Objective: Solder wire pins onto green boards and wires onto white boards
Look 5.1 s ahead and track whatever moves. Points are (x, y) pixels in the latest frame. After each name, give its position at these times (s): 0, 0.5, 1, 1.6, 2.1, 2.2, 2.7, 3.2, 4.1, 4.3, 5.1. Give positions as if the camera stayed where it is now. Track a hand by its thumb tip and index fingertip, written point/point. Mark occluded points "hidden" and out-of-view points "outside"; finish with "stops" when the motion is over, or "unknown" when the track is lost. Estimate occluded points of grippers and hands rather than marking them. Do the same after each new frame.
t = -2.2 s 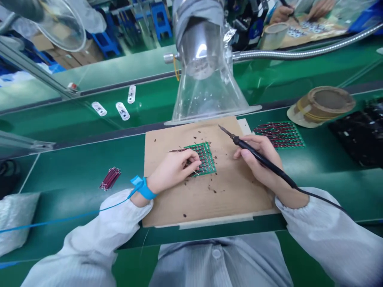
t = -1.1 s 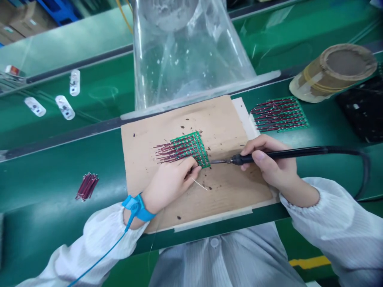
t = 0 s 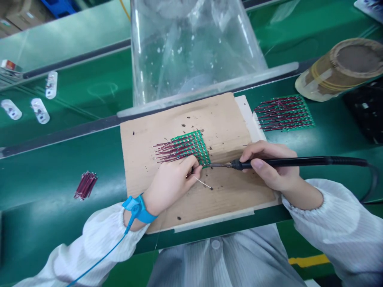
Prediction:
black soldering iron: (262, 163) (261, 161) (270, 154) (269, 144) (254, 148) (254, 146) (246, 151) (246, 175) (225, 152) (225, 149) (258, 127)
green circuit board with red wires: (189, 150) (189, 150) (189, 150) (189, 150) (189, 150) (189, 150) (189, 150) (189, 150) (189, 157) (189, 158) (190, 161)
thin silver solder wire: (203, 183) (203, 182) (202, 179) (196, 175) (157, 208) (149, 214) (116, 241) (112, 253) (138, 202) (145, 189) (145, 196)
left hand: (197, 167)/(193, 174) (197, 167)/(194, 173) (198, 167)/(193, 173) (192, 167)/(188, 172) (184, 143)/(188, 138) (181, 142)/(185, 140) (94, 172)/(94, 168) (81, 180)/(87, 179) (176, 133)/(176, 132) (189, 132)/(190, 131) (191, 139)/(190, 142)
right hand: (249, 159)/(242, 162) (246, 158)/(240, 160) (260, 145)/(252, 150) (255, 142)/(246, 134) (237, 145)/(225, 138) (236, 143)/(226, 138) (227, 152)/(221, 142) (231, 180)/(220, 165) (208, 155)/(201, 140) (208, 146)/(202, 136) (244, 122)/(240, 126)

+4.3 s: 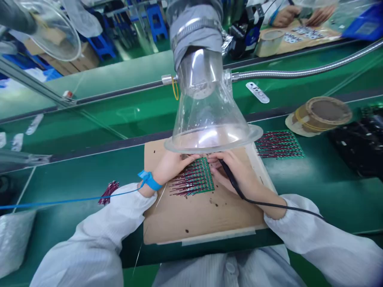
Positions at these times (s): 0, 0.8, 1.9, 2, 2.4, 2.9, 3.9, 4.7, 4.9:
black soldering iron: (227, 171) (252, 155) (248, 162) (248, 162) (248, 163) (250, 161) (253, 154) (257, 150) (266, 149)
thin silver solder wire: (159, 199) (159, 206) (162, 203) (162, 203) (163, 203) (163, 203) (163, 202) (152, 183) (150, 179)
left hand: (199, 154)/(199, 153) (200, 160)/(198, 162) stops
right hand: (214, 167)/(209, 158) (241, 151)/(239, 153) (234, 158)/(234, 161) (234, 159)/(234, 161) (233, 160)/(232, 161) (237, 155)/(236, 158) (243, 148)/(241, 151) (250, 143)/(247, 147) (256, 138)/(252, 142)

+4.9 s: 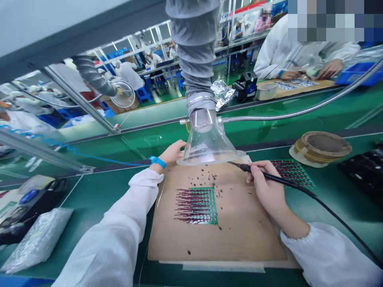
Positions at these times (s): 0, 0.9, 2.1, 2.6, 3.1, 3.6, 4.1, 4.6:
black soldering iron: (262, 174) (245, 168) (238, 173) (236, 172) (235, 175) (234, 174) (240, 167) (247, 168)
white oblong board: hidden (201, 170) (200, 168) (199, 167) (198, 167) (197, 167) (197, 166) (195, 155)
thin silver solder wire: (160, 195) (170, 197) (170, 201) (170, 200) (170, 201) (170, 202) (170, 203) (168, 206)
left hand: (191, 154)/(191, 151) (195, 161)/(196, 165) (197, 164)/(198, 163) (196, 166)/(192, 167) (197, 166)/(195, 165) (196, 167)/(196, 164) (193, 163)/(200, 162) (200, 172)/(204, 166)
right hand: (251, 164)/(250, 167) (233, 159)/(233, 165) (226, 171)/(228, 171) (225, 170)/(226, 171) (223, 174)/(222, 171) (222, 174)/(221, 171) (234, 162)/(234, 166) (241, 160)/(241, 164)

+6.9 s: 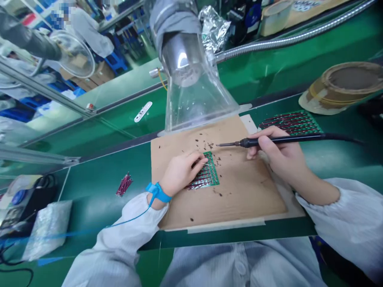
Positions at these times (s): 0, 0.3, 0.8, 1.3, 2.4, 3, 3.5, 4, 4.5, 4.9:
black soldering iron: (266, 141) (262, 149) (259, 154) (256, 155) (258, 151) (260, 145) (255, 145) (251, 152) (248, 159) (266, 143)
thin silver solder wire: (177, 186) (204, 164) (208, 166) (206, 165) (202, 162) (202, 160) (167, 201) (132, 241) (131, 234) (165, 205)
left hand: (206, 160)/(203, 162) (205, 160)/(203, 163) (205, 161)/(203, 163) (205, 161)/(203, 163) (205, 161)/(203, 163) (205, 160)/(203, 162) (197, 157)/(196, 156) (126, 178)/(125, 179) (148, 167)/(147, 168) (201, 160)/(201, 162)
right hand: (257, 137)/(250, 140) (247, 146)/(245, 150) (243, 152)/(241, 154) (241, 155)/(239, 154) (243, 149)/(242, 154) (247, 142)/(245, 150) (243, 147)/(236, 147) unknown

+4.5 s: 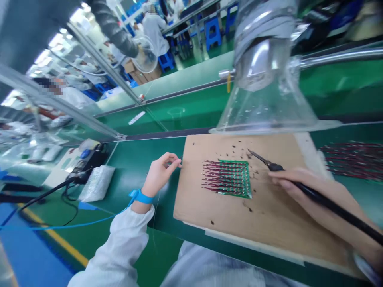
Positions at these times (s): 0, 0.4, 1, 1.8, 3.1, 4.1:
black soldering iron: (297, 185) (333, 173) (317, 179) (317, 183) (325, 174) (248, 179)
thin silver solder wire: (156, 215) (189, 201) (238, 181) (237, 182) (236, 178) (147, 223)
left hand: (180, 161)/(178, 162) (235, 170)/(234, 171) (239, 176)/(235, 177) (238, 175)/(234, 177) (237, 175)/(234, 177) (155, 163)/(154, 167)
right hand: (277, 181)/(266, 176) (313, 164)/(302, 161) (303, 169)/(290, 175) (293, 173)/(285, 178) (306, 166)/(291, 163) (236, 188)/(231, 175)

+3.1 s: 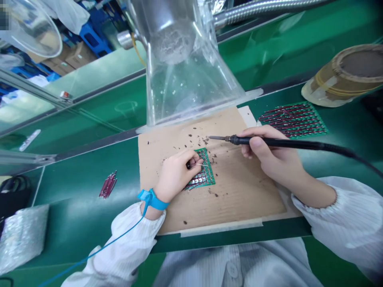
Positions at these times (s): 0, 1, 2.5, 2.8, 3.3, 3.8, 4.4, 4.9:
black soldering iron: (263, 142) (208, 164) (247, 150) (246, 162) (244, 167) (240, 167) (257, 144) (259, 151)
green circuit board with red wires: (199, 169) (191, 161) stops
thin silver solder wire: (199, 165) (117, 249) hidden hidden (208, 180) (209, 179) (197, 160) (195, 160)
short red wire: hidden hidden (180, 169) (213, 165) (218, 168) (214, 166) (193, 159) (194, 159)
left hand: (199, 162)/(197, 165) (107, 177)/(108, 182) (177, 170)/(176, 171) (204, 171)/(203, 172) (218, 169)/(217, 172) (213, 169)/(211, 173) (196, 158)/(197, 160) (198, 156)/(198, 160)
right hand: (249, 139)/(238, 138) (200, 176)/(193, 164) (227, 150)/(222, 149) (223, 160)/(222, 162) (222, 168)/(223, 171) (220, 166)/(220, 170) (240, 142)/(239, 141) (239, 146)/(243, 153)

